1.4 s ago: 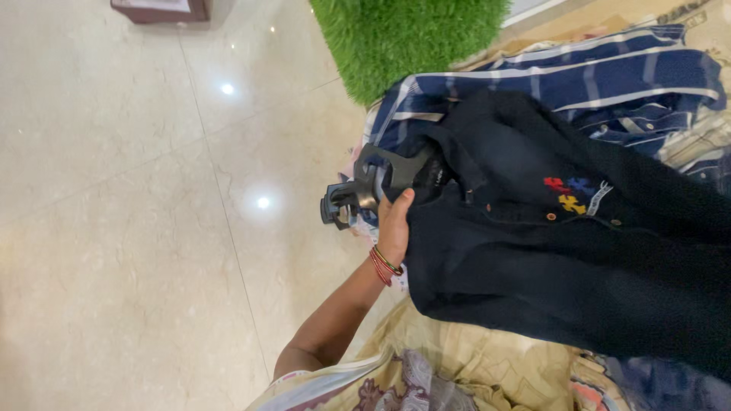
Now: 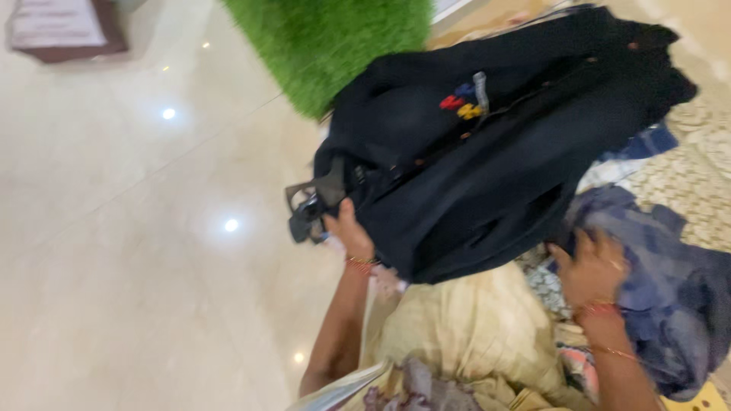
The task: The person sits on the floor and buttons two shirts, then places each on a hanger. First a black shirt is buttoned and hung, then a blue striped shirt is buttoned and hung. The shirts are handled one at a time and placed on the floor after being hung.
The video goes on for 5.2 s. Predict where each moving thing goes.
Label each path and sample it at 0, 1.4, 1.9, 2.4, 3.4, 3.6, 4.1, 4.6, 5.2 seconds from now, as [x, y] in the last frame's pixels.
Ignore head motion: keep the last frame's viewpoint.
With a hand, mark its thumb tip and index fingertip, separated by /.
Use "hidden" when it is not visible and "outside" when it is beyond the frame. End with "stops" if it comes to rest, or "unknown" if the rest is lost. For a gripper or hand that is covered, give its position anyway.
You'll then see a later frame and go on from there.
black embroidered shirt on a hanger: [485, 154] [469, 156] [469, 156] [469, 156] [469, 171] [477, 172] [485, 168] [498, 159] [493, 171]
left hand: [346, 202]/[334, 196] [400, 298]/[401, 268] [387, 294]/[397, 266] [380, 293]/[397, 268] [403, 281]/[401, 272] [397, 282]/[394, 272] [394, 281]/[394, 270] [394, 278]/[398, 267] [402, 278]/[401, 266]
right hand: [551, 248]/[579, 229] outside/[581, 396] outside [599, 311]/[606, 309] [640, 160]/[640, 169] [681, 166]/[683, 168] [658, 194]/[697, 179] [688, 184]/[728, 170] [548, 85]/[591, 37]

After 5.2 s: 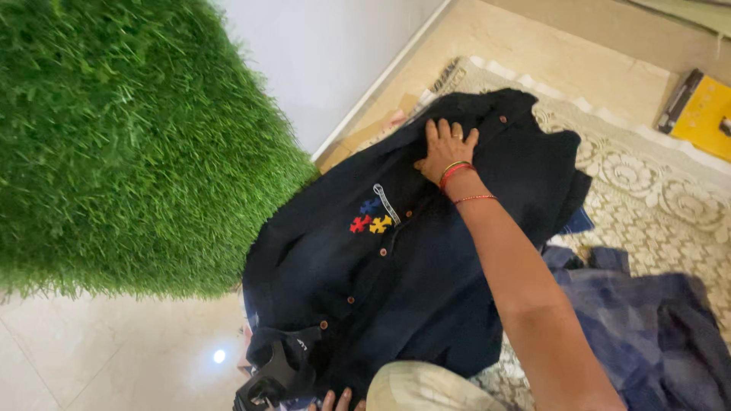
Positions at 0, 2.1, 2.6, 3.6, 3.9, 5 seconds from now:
black embroidered shirt on a hanger: [411, 245] [372, 232] stops
blue striped shirt: [645, 337] hidden outside outside outside outside
left hand: [364, 402]/[359, 388] outside outside outside [612, 383]/[626, 354] outside

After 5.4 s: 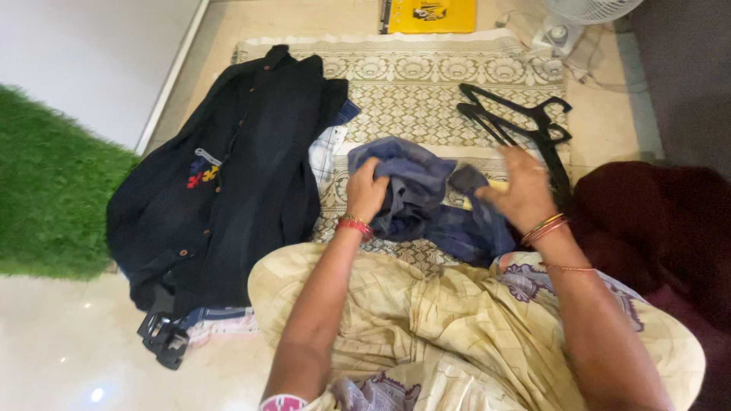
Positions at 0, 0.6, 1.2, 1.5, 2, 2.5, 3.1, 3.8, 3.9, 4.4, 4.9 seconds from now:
blue striped shirt: [423, 200] [453, 186] [458, 190] [471, 207] [481, 201] [425, 197] [420, 202] [401, 195] [403, 194] [403, 208] [411, 221]
black plastic hanger: [529, 116] [529, 116] [529, 116] [529, 116] [529, 116] [529, 116] [529, 116] [529, 116] [521, 109] [491, 88] [419, 110]
left hand: [386, 175]/[382, 164] [412, 187]/[385, 152] [393, 174]/[392, 173] [444, 194]/[442, 184] [379, 187]/[376, 179] [364, 197]/[342, 149] [406, 193]/[400, 189] [418, 196]/[407, 191] [419, 200]/[409, 192] [396, 187]/[382, 161] [309, 185]/[301, 164]
right hand: [478, 192]/[499, 150] [469, 167]/[469, 145] [506, 170]/[522, 154] [455, 199]/[461, 162] [554, 144]/[554, 139] [485, 164]/[500, 149] [480, 174]/[478, 166] [529, 183]/[553, 170] [527, 188]/[554, 171] [519, 152]/[530, 152] [465, 168]/[469, 172]

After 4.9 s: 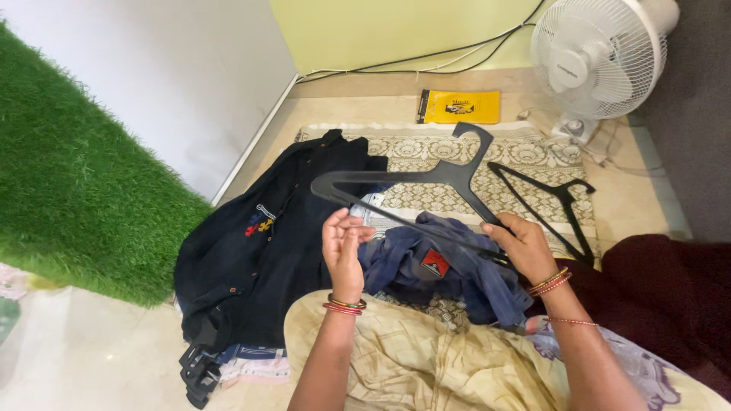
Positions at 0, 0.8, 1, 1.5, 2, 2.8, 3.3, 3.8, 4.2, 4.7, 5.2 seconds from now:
blue striped shirt: [434, 272] [434, 272] [437, 274] [440, 271] [428, 264] [426, 261] [421, 250] [446, 263] [455, 240] [456, 233] [443, 237]
black plastic hanger: [448, 180] [497, 185] [504, 196] [487, 212] [465, 212] [433, 220] [415, 195] [431, 223] [429, 200] [417, 195] [443, 199]
left hand: [354, 231]/[348, 214] [374, 231]/[365, 227] [395, 239]/[379, 236] [393, 240]/[384, 243] [399, 213]/[396, 217] [382, 236]/[381, 230] [365, 223]/[364, 218] [373, 235]/[374, 229] [369, 222]/[368, 214] [358, 222]/[357, 216] [388, 232]/[387, 225]
right hand: [487, 229]/[490, 234] [563, 226]/[574, 219] [569, 233]/[575, 233] [549, 240]/[562, 236] [526, 243]/[536, 240] [479, 246]/[488, 247] [476, 291]/[496, 276] [541, 235]/[544, 225] [568, 203]/[578, 199] [562, 199]/[574, 190] [430, 262]/[430, 254]

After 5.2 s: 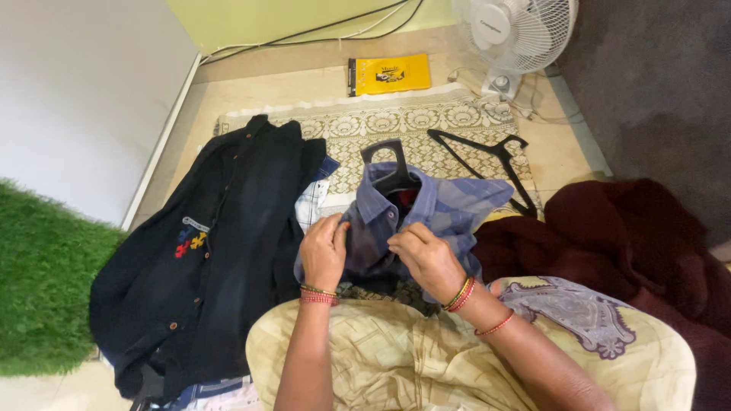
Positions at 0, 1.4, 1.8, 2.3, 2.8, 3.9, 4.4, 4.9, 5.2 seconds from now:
blue striped shirt: [405, 226] [400, 222] [423, 202] [439, 207] [418, 237] [418, 251] [423, 256] [420, 251] [418, 251]
black plastic hanger: [400, 183] [416, 159] [443, 147] [457, 119] [421, 173] [392, 217] stops
left hand: [345, 223]/[342, 216] [434, 258]/[432, 249] [412, 226]/[393, 207] [465, 294]/[472, 279] [415, 268]/[410, 259] [376, 237]/[375, 226] [400, 245]/[396, 237] [419, 255]/[417, 233] [375, 239]/[374, 238]
right hand: [394, 250]/[393, 242] [484, 192]/[490, 179] [542, 185]/[551, 175] [576, 168]/[585, 159] [485, 195]/[489, 180] [409, 256]/[407, 241] [423, 256]/[422, 255] [421, 243]/[426, 245] [429, 246]/[434, 240]

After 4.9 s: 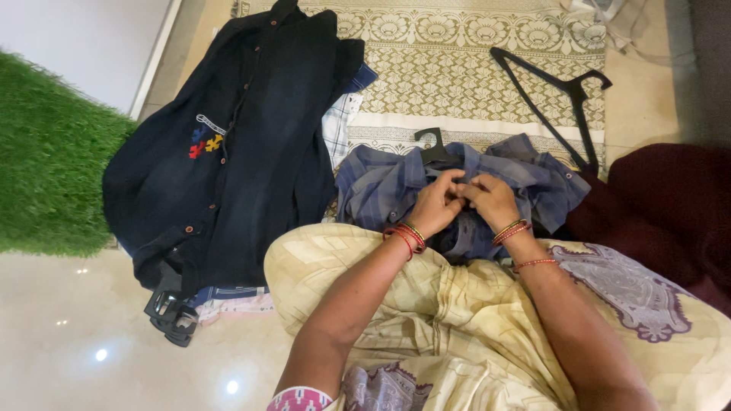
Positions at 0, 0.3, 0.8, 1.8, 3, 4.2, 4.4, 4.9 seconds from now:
black plastic hanger: [437, 154] [436, 154] [438, 156] [441, 156] [441, 156] [441, 156] [441, 153] [426, 144]
left hand: [459, 200]/[461, 175] [412, 175]/[410, 174] [423, 192]/[416, 193] [435, 185]/[428, 182] [452, 185]/[450, 187] [444, 186]/[439, 171] [444, 183]/[439, 167] [431, 154]/[426, 143]
right hand: [461, 187]/[465, 189] [467, 192]/[474, 185] [459, 201]/[467, 187] [456, 195]/[467, 180] [463, 192]/[470, 180] [450, 196]/[459, 182] [454, 191]/[463, 177] [438, 198]/[449, 186]

